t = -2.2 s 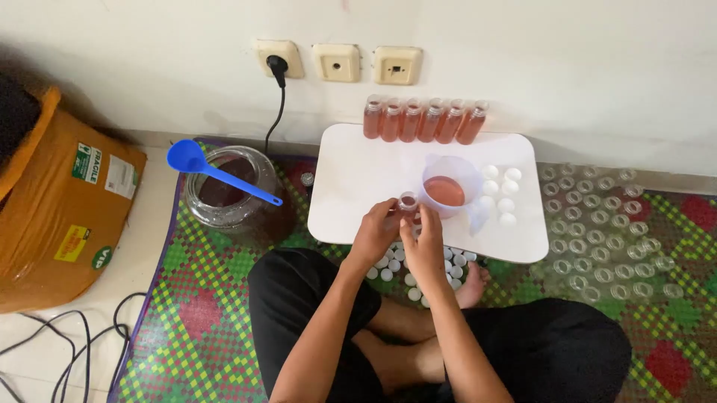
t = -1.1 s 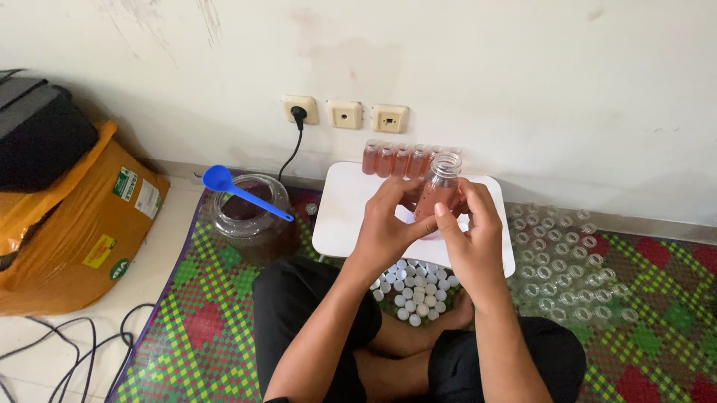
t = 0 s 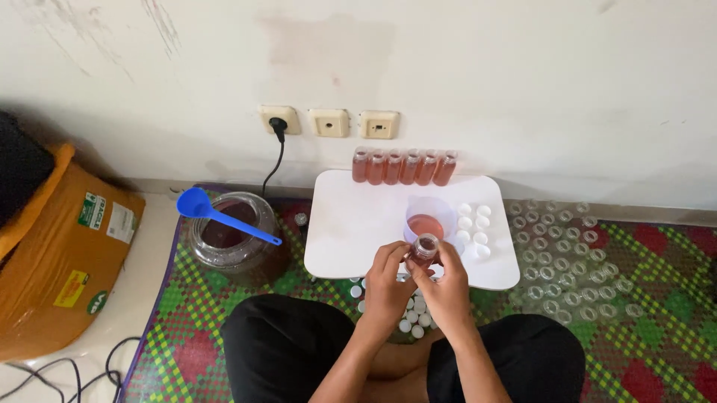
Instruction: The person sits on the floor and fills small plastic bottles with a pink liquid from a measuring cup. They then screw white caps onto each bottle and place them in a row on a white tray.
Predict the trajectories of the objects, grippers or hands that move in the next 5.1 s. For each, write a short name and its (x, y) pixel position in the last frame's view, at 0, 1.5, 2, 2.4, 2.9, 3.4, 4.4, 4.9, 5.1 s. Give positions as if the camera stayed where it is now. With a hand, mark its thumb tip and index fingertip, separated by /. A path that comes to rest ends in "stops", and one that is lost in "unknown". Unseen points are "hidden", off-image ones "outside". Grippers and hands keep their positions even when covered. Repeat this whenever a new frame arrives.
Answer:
small bottle of pink liquid: (422, 253) (470, 166) (467, 170) (467, 170) (467, 170) (467, 170) (484, 160) (469, 177) (449, 194)
translucent measuring cup: (429, 223) (429, 223) (429, 223) (424, 223) (368, 225) (354, 223) stops
left hand: (423, 267)/(409, 246) (468, 190)/(466, 176) (428, 201)/(419, 180) (424, 221)/(400, 206) (352, 220)/(347, 206) (337, 215)/(325, 200) (488, 175)/(482, 156) (470, 187)/(470, 166) (446, 209)/(444, 182)
right hand: (408, 261)/(419, 243) (459, 172)/(470, 165) (463, 184)/(489, 176) (438, 211)/(436, 206) (355, 234)/(374, 213) (361, 237)/(391, 219) (468, 166)/(481, 155) (462, 179)/(467, 172) (442, 197)/(449, 188)

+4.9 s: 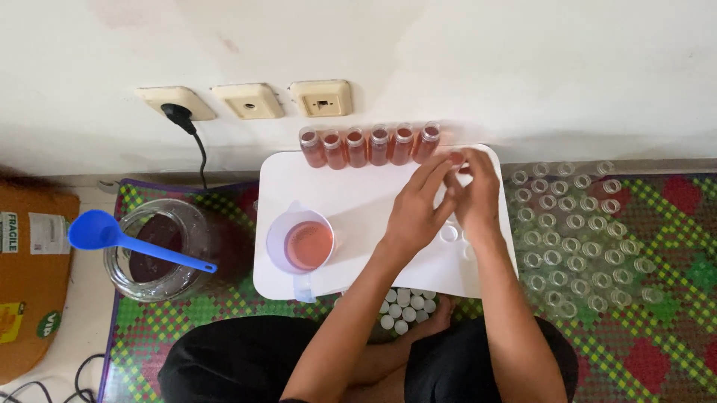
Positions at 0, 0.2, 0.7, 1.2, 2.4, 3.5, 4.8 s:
small bottle of pink liquid: (454, 167) (424, 201) (411, 253) (407, 250) stops
white bottle cap: (449, 234) hidden hidden hidden (431, 242) (429, 241) (439, 240)
left hand: (453, 188)/(453, 160) (420, 220)/(415, 187) (417, 266)/(409, 230) (416, 264)/(404, 231) (422, 261)/(405, 231) (422, 271)/(403, 237) (421, 265)/(404, 234)
right hand: (444, 168)/(451, 159) (415, 204)/(423, 192) (401, 252)/(412, 237) (417, 266)/(435, 232) (422, 249)/(426, 252) (424, 247)/(431, 237) (432, 243)/(440, 225)

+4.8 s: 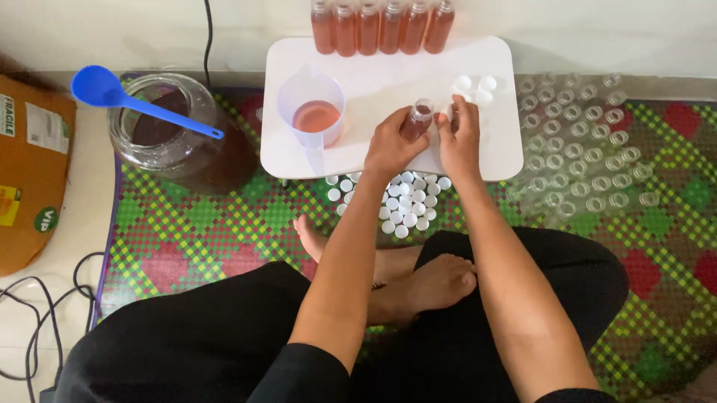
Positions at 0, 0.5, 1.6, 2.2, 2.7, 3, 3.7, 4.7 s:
white bottle cap: (450, 113) (453, 109) (448, 111) (445, 105) (435, 86) (420, 96) stops
left hand: (431, 136)/(415, 111) (432, 137)/(415, 113) (430, 137)/(414, 111) (428, 135)/(414, 108) (429, 135)/(417, 98) (435, 129)/(422, 92) stops
right hand: (443, 113)/(452, 98) (445, 110)/(449, 100) (441, 112)/(454, 102) (441, 108)/(452, 98) (435, 97)/(439, 70) (422, 105)/(419, 86) (421, 105)/(415, 90) (411, 110)/(423, 89)

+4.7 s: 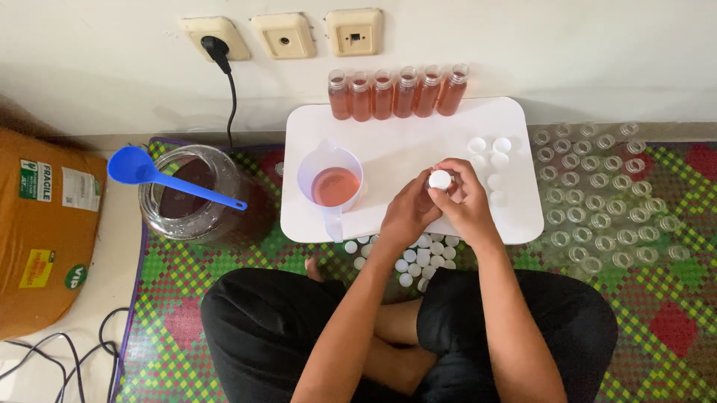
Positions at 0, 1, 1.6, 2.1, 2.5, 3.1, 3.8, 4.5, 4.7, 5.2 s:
small bottle of pink liquid: (429, 196) (428, 196) (430, 195) (431, 195) (428, 195) (435, 168) (461, 116) (457, 120) stops
white bottle cap: (439, 179) (439, 179) (439, 179) (439, 180) (433, 178) (442, 153) (469, 99) stops
left hand: (450, 206)/(437, 167) (450, 207)/(438, 169) (446, 210)/(438, 177) (443, 205)/(437, 178) (435, 202)/(433, 177) (441, 203)/(418, 163) (434, 200)/(426, 168) stops
right hand: (427, 189)/(439, 168) (428, 187)/(436, 166) (426, 184)/(433, 168) (425, 183)/(436, 168) (415, 185)/(437, 169) (422, 169)/(447, 150) (448, 121)/(472, 111) (443, 89)/(474, 79) (446, 76)/(464, 88) (445, 82)/(462, 81)

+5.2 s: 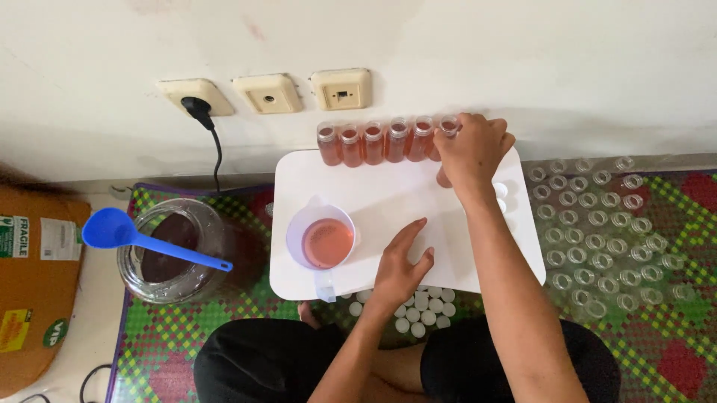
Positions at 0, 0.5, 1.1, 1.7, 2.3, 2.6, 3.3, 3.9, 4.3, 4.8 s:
small bottle of pink liquid: (444, 139) (453, 115) (421, 232) (426, 239) (423, 242) stops
white bottle cap: (473, 211) (473, 211) (473, 211) (473, 211) (455, 218) (446, 222) (451, 227) (438, 232) (429, 233) (431, 232)
left hand: (431, 250)/(425, 220) (424, 248)/(418, 220) (426, 261)/(394, 213) (435, 258)/(423, 220) stops
right hand: (436, 131)/(454, 128) (452, 111)/(468, 109) (414, 233)/(432, 229) (415, 246)/(438, 224) (461, 229)/(458, 213) (446, 233)/(445, 218) (447, 235)/(450, 216) (434, 244)/(443, 220) (432, 244)/(427, 226) (424, 240)/(432, 231)

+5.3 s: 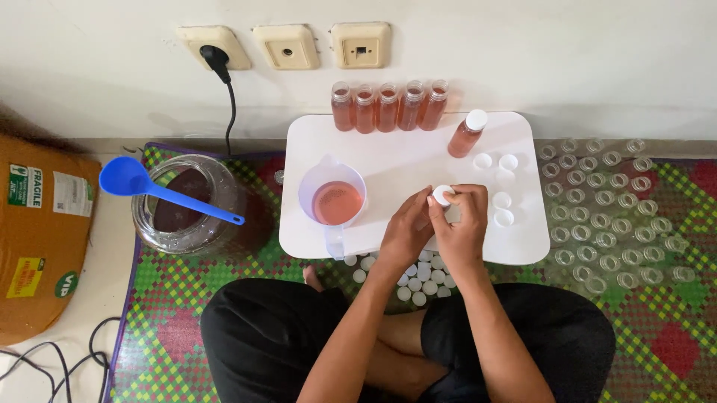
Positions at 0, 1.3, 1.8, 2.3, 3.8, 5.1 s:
small bottle of pink liquid: (430, 212) (438, 208) (462, 177) (467, 163) stops
small bottle of pink liquid: (434, 107) (434, 107) (434, 107) (434, 107) (435, 109) (421, 188)
white bottle cap: (444, 195) (445, 194) (470, 162) (476, 149) stops
left hand: (438, 222)/(432, 187) (440, 220)/(433, 187) (441, 219)/(434, 188) (434, 216)/(437, 196) (402, 199)/(394, 173) (427, 211)/(397, 171)
right hand: (431, 198)/(445, 200) (423, 206)/(445, 189) (451, 177)/(476, 161) (458, 166)/(481, 151) (426, 115)/(457, 86) (417, 194)/(446, 150)

